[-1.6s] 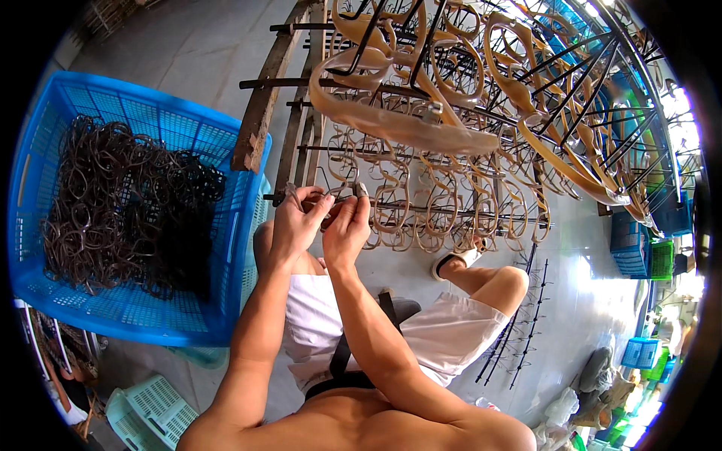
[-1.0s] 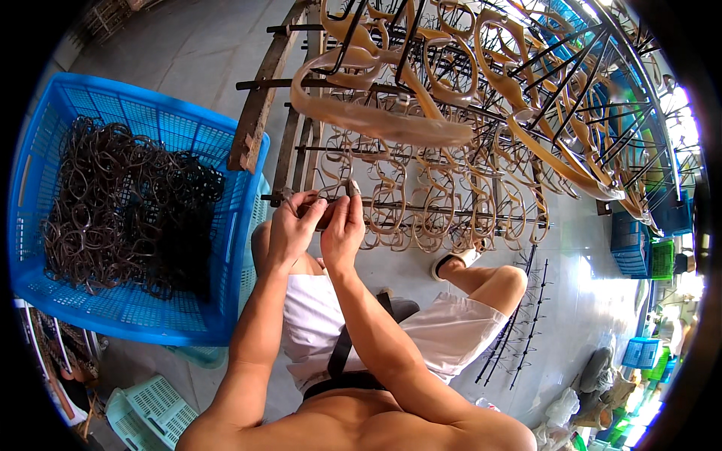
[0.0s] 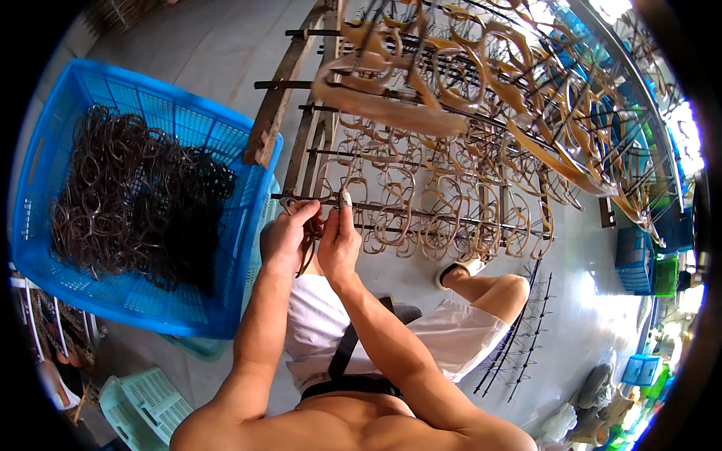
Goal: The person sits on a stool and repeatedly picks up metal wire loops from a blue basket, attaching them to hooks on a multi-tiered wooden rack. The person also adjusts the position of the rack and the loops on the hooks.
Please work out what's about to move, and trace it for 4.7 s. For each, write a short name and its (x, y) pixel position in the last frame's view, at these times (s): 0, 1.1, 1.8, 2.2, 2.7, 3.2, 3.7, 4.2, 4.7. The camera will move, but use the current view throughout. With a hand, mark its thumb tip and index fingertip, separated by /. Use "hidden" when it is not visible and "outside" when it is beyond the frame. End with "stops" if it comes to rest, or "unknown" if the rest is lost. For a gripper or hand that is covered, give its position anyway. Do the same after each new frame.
multi-tiered wooden rack: (451, 141) (451, 141) (451, 141) (451, 141) (451, 141) (451, 141) outside (463, 26) (472, 3)
dark brown eyeglass-shaped loop: (306, 241) (316, 231) (199, 85) (194, 91) (244, 127) hidden hidden hidden hidden
hooked rod loaded with tan loops: (485, 115) (485, 115) (505, 126) (517, 146) (500, 182) (456, 156) (486, 113) stops
left hand: (312, 203)/(316, 205) (316, 197)/(314, 200) (240, 83)/(242, 64) (262, 87)/(247, 74) (265, 146)/(258, 120) (188, 221)/(172, 217) (351, 84)/(351, 109) (257, 11)/(240, 8) (438, 184)/(443, 178)
right hand: (332, 213)/(343, 194) (325, 223)/(328, 222) (598, 192)/(604, 176) (602, 207)/(605, 201) (601, 220)/(601, 212) (614, 210)/(615, 195) (573, 133)/(569, 121) (565, 142)/(561, 129) (433, 67)/(438, 64)

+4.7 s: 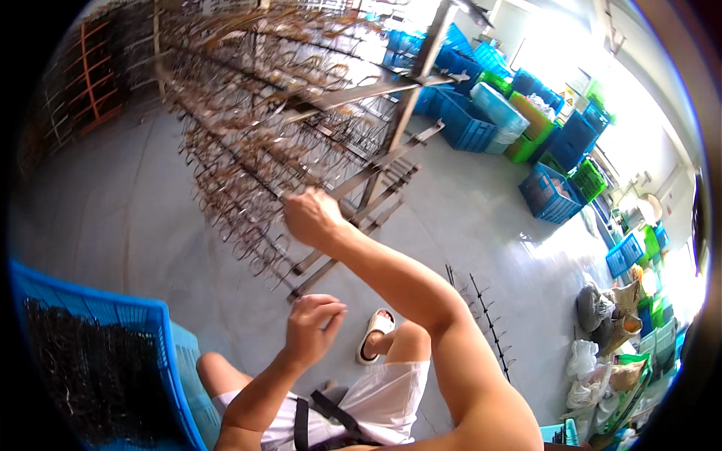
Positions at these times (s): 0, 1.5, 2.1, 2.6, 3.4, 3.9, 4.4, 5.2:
multi-tiered wooden rack: (305, 118) (327, 142) (307, 142) (285, 135) (307, 201) (316, 179) (299, 194) (299, 194)
black hooked metal rod: hidden hidden (356, 202) (356, 202) (356, 202) (356, 202) (323, 209) (307, 190)
left hand: (340, 313)/(341, 309) (247, 185)/(241, 176) (290, 271)/(278, 255) (257, 301)/(238, 296) (198, 325)/(191, 307) (211, 315)/(197, 304) (188, 244)/(197, 245) (263, 339)/(271, 337)
right hand: (296, 219)/(298, 211) (440, 190)/(446, 193) (301, 332)/(307, 287) (425, 155)/(440, 146) (464, 207)/(467, 207) (459, 201)/(458, 205) (423, 169)/(421, 174) (458, 214)/(447, 218)

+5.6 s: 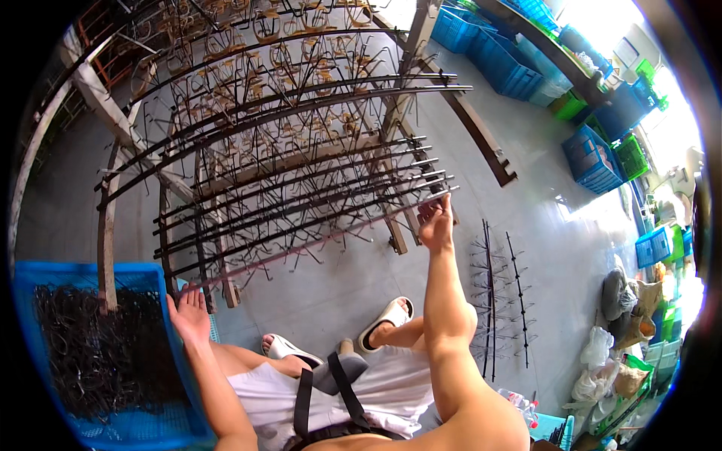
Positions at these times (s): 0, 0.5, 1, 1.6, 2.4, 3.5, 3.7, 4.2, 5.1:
bundle of empty hooked rods: (307, 214) (311, 215) (310, 205) (312, 258) (296, 245) (299, 200) (305, 215) (305, 209) (322, 255)
left hand: (166, 295)/(188, 284) (173, 283)/(185, 267) (165, 263)/(175, 242) (174, 283)/(184, 263) (171, 285)/(174, 274) (165, 247)/(174, 233) (162, 263)/(172, 250) (166, 257)/(173, 239) (170, 302)/(179, 280)
right hand: (449, 194)/(434, 195) (454, 181)/(443, 189) (436, 159)/(415, 148) (470, 206)/(451, 193) (449, 179)/(440, 172) (435, 158)/(418, 150) (453, 168)/(432, 157) (432, 158)/(414, 153) (480, 201)/(462, 189)

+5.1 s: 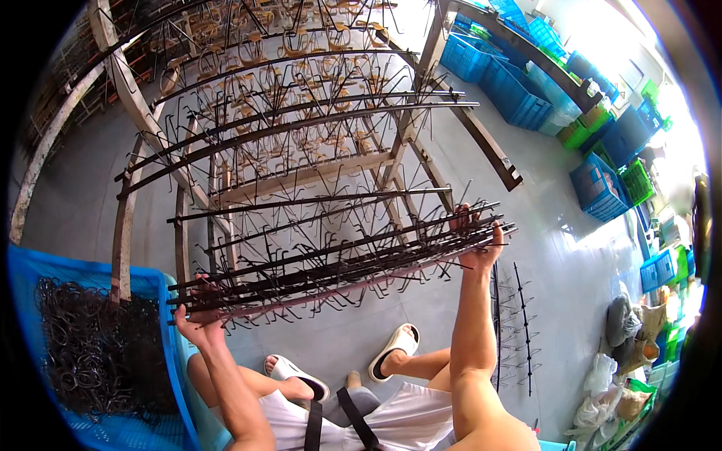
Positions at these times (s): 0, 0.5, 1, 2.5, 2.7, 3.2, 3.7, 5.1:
bundle of empty hooked rods: (344, 271) (489, 362) (503, 348) (463, 355) stops
black hooked metal rod: (291, 124) (291, 124) (291, 124) (291, 124) (291, 124) (318, 129) (336, 218) (319, 242)
left hand: (182, 304)/(194, 284) (196, 300)/(229, 237) (491, 239)/(488, 240) (292, 229)/(298, 231) (147, 196)/(157, 201) (158, 161)/(168, 158) (187, 214)/(195, 216) (217, 275)/(224, 278)
right hand: (495, 225)/(479, 214) (621, 367)/(618, 329) (520, 438)/(520, 431) (454, 209)/(448, 208) (433, 111)/(421, 118) (478, 113)/(472, 116) (539, 217)/(533, 215) (428, 175)/(421, 175)

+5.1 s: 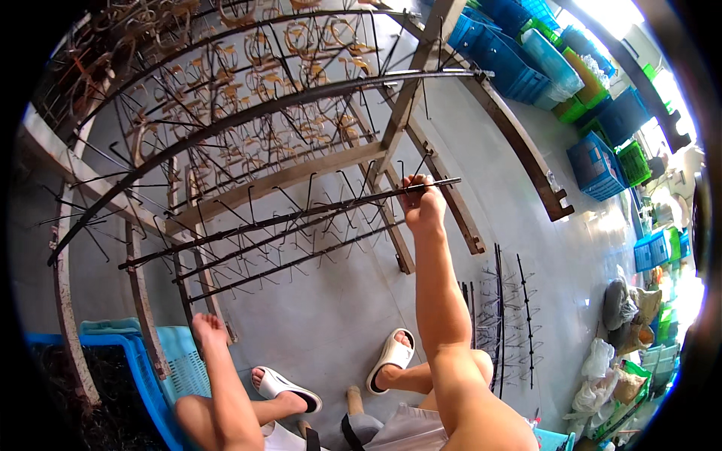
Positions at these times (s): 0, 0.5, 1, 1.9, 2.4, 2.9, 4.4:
blue basket of dark loops: (96, 400) (96, 400) (96, 400) (96, 400) (98, 415) (92, 412) (110, 425)
black hooked metal rod: (293, 216) (301, 233) (302, 294) (312, 296) (311, 310) stops
left hand: (193, 308)/(202, 309) (139, 256)/(144, 253) (176, 322)/(182, 323) (211, 345)/(218, 343) unknown
right hand: (432, 177)/(424, 178) (451, 206)/(440, 206) (463, 232)/(459, 232) (481, 221)/(473, 225) outside outside/(206, 446) outside

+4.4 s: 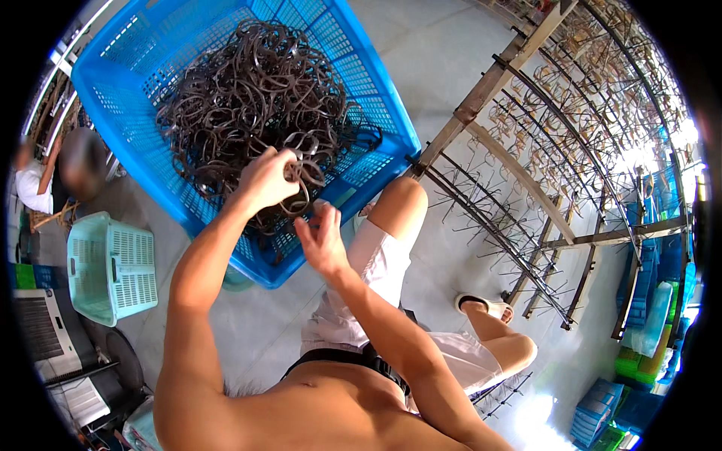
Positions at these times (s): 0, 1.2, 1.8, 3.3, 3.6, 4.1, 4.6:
light brown eyeglass-shaped loop: (300, 186) (446, 217) (568, 310) (566, 306) (571, 309) stops
dark brown eyeglass-shaped loop: hidden hidden (393, 165) (414, 178) (402, 188) (416, 196) (413, 193)
left hand: (295, 185)/(292, 160) (305, 142)/(307, 132) (408, 174)/(415, 167) (433, 176)/(428, 177) (418, 171)/(413, 170) (432, 178)/(430, 176) (430, 176)/(427, 176)
right hand: (296, 223)/(315, 203) (468, 228)/(468, 224) (570, 321)/(570, 316) (564, 317)/(563, 312) (569, 321)/(570, 315) stops

